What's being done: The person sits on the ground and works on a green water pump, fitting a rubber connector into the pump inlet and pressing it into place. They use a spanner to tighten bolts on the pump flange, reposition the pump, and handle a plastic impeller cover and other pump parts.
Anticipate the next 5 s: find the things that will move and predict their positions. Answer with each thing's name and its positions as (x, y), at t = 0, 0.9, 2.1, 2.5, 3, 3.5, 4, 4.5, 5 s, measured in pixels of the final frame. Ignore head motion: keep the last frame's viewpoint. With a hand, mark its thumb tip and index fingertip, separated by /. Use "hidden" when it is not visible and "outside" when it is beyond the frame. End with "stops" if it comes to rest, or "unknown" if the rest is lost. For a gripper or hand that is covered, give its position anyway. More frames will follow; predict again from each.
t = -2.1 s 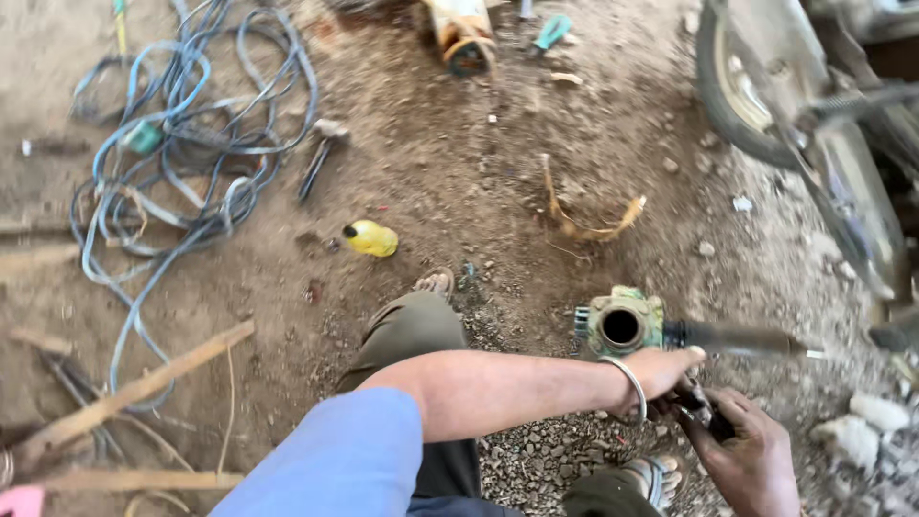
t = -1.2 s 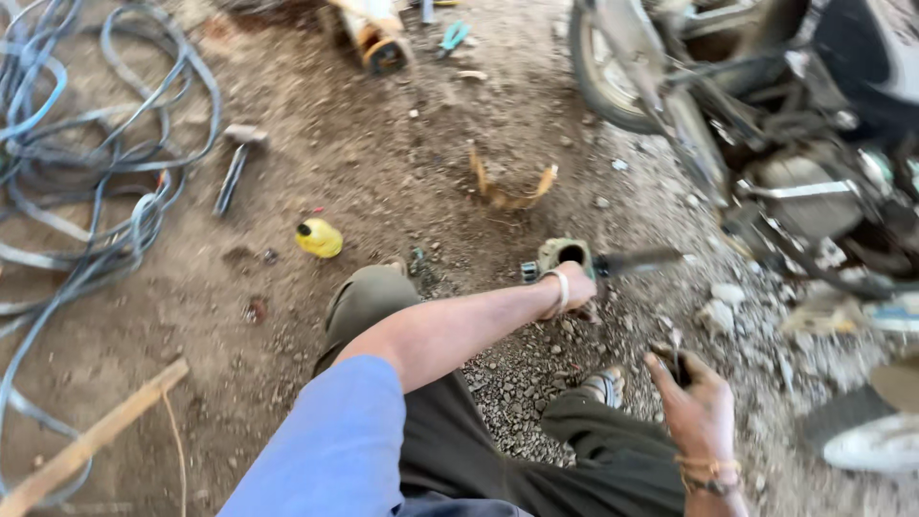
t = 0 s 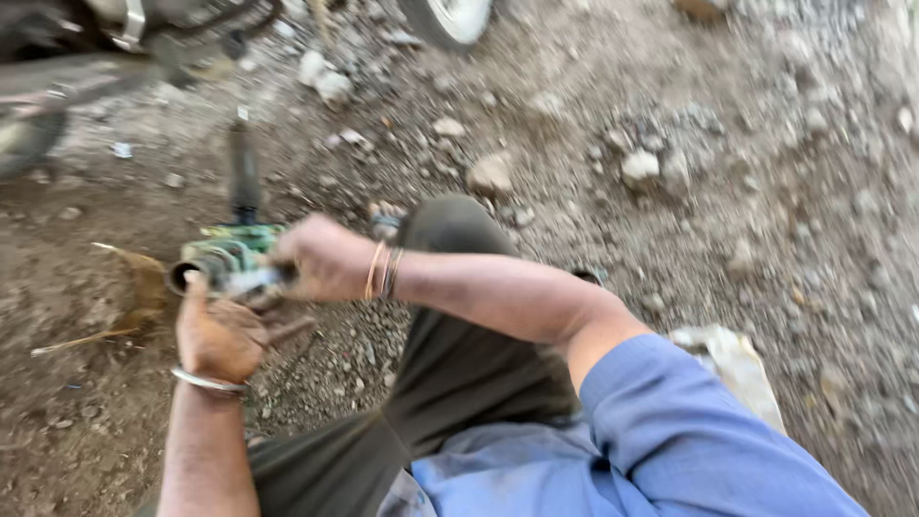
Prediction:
green water pump with rotor shaft: (233, 253) (233, 253) (233, 253) (233, 253) (233, 253) (237, 251) (252, 242) (250, 236) (265, 246)
steel spanner: (261, 279) (659, 423) (585, 329) (593, 146) (371, 163) (390, 132) (369, 134) (373, 148) (340, 167)
left hand: (185, 277)/(266, 270) (269, 281)/(282, 291) (258, 331)/(285, 332) (263, 354)/(291, 345) (191, 316)/(260, 292) (170, 257)/(213, 239) (189, 238)/(223, 230) (194, 225)/(226, 213) (229, 247)/(253, 232)
right hand: (284, 290)/(270, 280) (636, 414)/(644, 429) (571, 336)/(573, 342) (592, 127)/(577, 120) (368, 173)/(361, 165) (381, 143)/(380, 142) (360, 146)/(363, 142) (366, 160)/(371, 154) (326, 181)/(339, 175)

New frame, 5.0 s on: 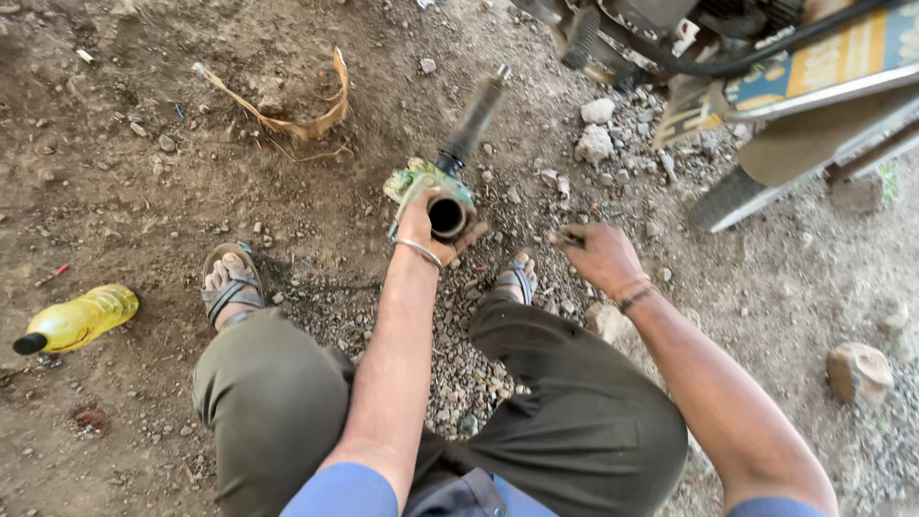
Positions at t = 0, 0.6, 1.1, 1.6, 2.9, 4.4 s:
green water pump with rotor shaft: (434, 194) (424, 200) (433, 205) (439, 225) (447, 247) (518, 325)
steel spanner: (572, 238) (463, 95) (505, 139) (526, 193) (573, 271) outside
left hand: (432, 187)/(455, 195) (420, 200)/(430, 215) (428, 251)/(426, 261) (456, 313)/(450, 318) (475, 326)/(456, 320) (546, 310)/(535, 305)
right hand: (552, 236)/(560, 237) (458, 101)/(469, 96) (502, 146)/(509, 138) (523, 193)/(531, 176) (565, 263)/(565, 266) outside

